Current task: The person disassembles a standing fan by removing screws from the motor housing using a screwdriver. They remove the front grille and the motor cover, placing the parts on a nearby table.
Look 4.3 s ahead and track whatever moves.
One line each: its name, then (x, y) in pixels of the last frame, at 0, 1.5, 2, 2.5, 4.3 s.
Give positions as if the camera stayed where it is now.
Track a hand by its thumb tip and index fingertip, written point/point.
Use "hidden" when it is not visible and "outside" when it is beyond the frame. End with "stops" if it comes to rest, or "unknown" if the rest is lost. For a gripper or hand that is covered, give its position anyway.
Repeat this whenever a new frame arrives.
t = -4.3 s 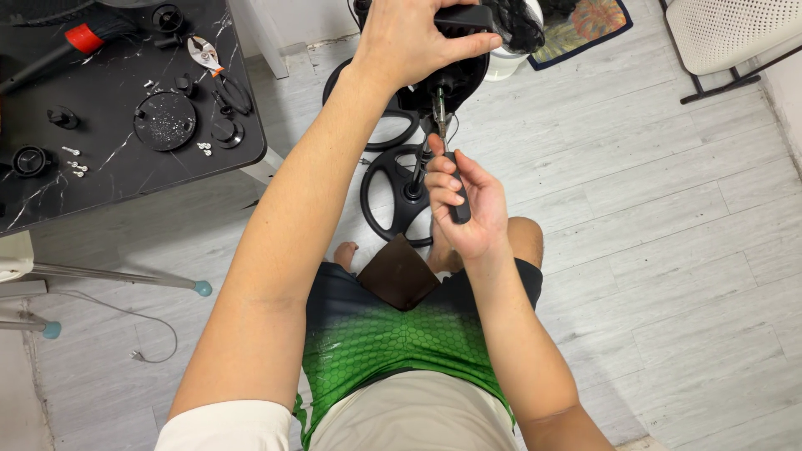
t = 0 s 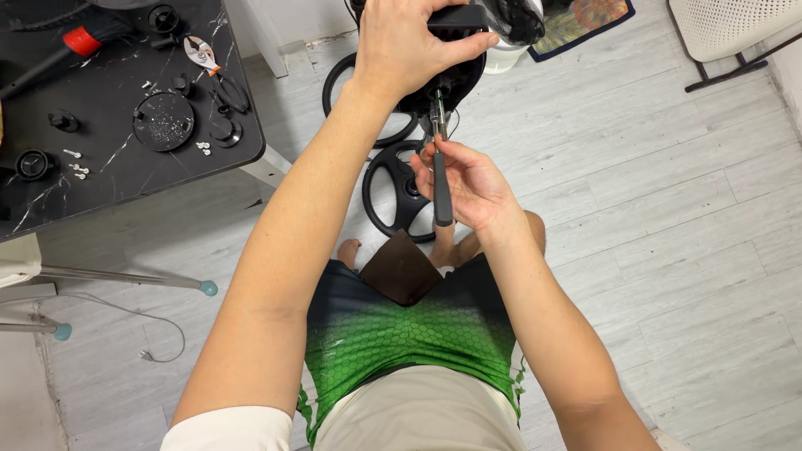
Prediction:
right hand: (442, 140)/(437, 147) (441, 130)/(430, 134) (447, 125)/(432, 125) (442, 124)/(428, 127) (443, 125)/(423, 121)

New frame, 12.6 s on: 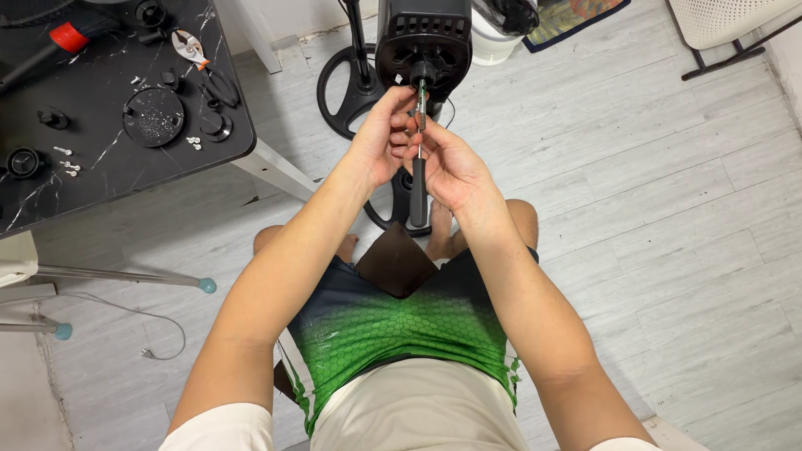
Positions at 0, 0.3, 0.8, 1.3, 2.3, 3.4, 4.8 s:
black-handled screwdriver: (419, 173) (415, 171) (416, 170) (419, 174) (436, 127) (224, 122) (297, 124)
left hand: (407, 85)/(417, 103) (409, 85)/(417, 102) (410, 85)/(413, 107) (408, 85)/(424, 95) (400, 108)/(405, 125) (192, 145)/(196, 141) (291, 133)/(291, 111)
right hand: (424, 113)/(413, 116) (426, 118)/(415, 116) (429, 116)/(416, 117) (426, 113)/(413, 116) (414, 118)/(409, 115) (199, 140)/(201, 136) (284, 123)/(278, 108)

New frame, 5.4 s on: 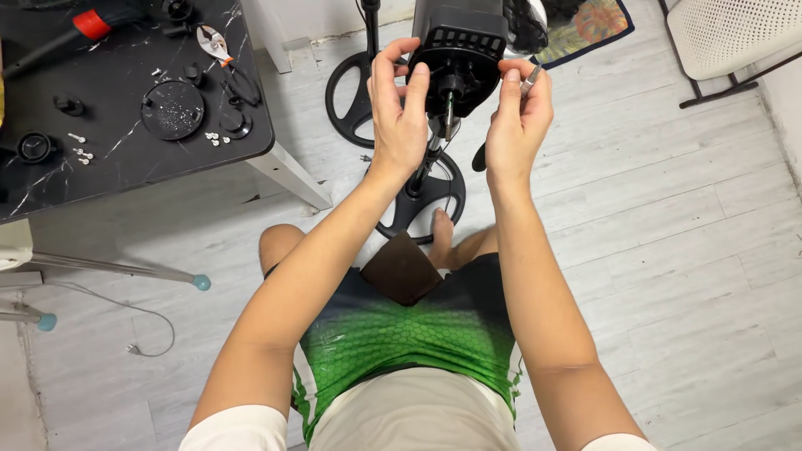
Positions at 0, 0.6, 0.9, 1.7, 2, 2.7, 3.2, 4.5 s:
black-handled screwdriver: (516, 103) (503, 108) (500, 116) (497, 121) (495, 108) (498, 111) (495, 118) (380, 145)
black plastic motor front cover: (456, 73) (451, 84) (454, 96) (450, 96) (448, 83) (445, 93) (444, 90) (320, 126)
black standing fan with motor housing: (461, 25) (455, 34) (456, 40) (455, 42) (448, 33) (454, 39) (451, 38) (445, 32)
left hand: (427, 70)/(416, 41) (416, 47)/(410, 65) (416, 61)/(411, 75) (427, 85)/(418, 86) (412, 93)/(410, 70) (403, 86)/(410, 72) (421, 14)/(429, 7) (287, 147)/(277, 101)
right hand: (513, 70)/(501, 65) (494, 68)/(497, 84) (477, 84)/(495, 85) (461, 119)/(498, 81) (427, 120)/(492, 77) (441, 115)/(491, 91) (457, 113)/(474, 99) (356, 149)/(366, 101)

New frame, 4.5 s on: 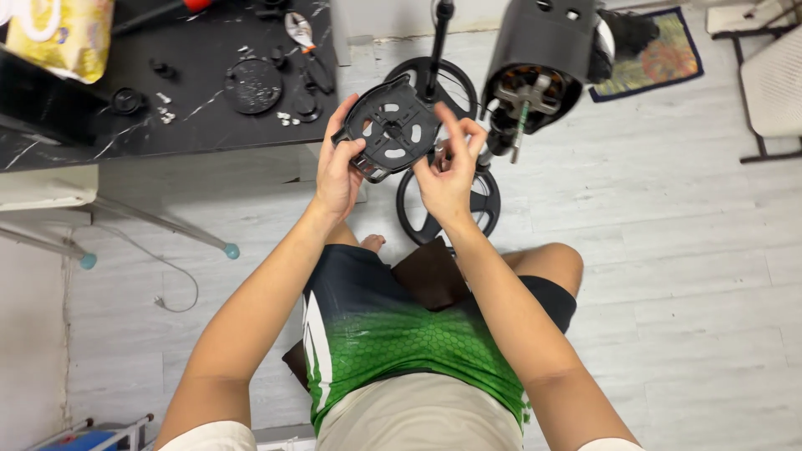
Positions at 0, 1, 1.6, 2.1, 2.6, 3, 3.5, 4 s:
black-handled screwdriver: (444, 155) (299, 130) (304, 130) (320, 139) (407, 143) (470, 149) (576, 79) (561, 87)
black plastic motor front cover: (391, 128) (227, 87) (235, 85) (224, 85) stops
black standing fan with motor housing: (541, 63) (541, 63) (541, 63) (541, 63) (541, 63) (541, 63) (513, 72) (504, 69)
left hand: (357, 143)/(353, 98) (252, 114)/(195, 102) (264, 108)/(190, 92) (280, 116)/(233, 90) (397, 136)/(386, 113) (452, 125)/(458, 125) (500, 147)/(483, 144) (465, 140)/(458, 134)
right hand: (418, 155)/(440, 111) (295, 85)/(287, 72) (296, 82)/(296, 76) (311, 91)/(310, 87) (399, 113)/(393, 106) (450, 156)/(456, 126) (564, 36)/(569, 28) (551, 43)/(554, 34)

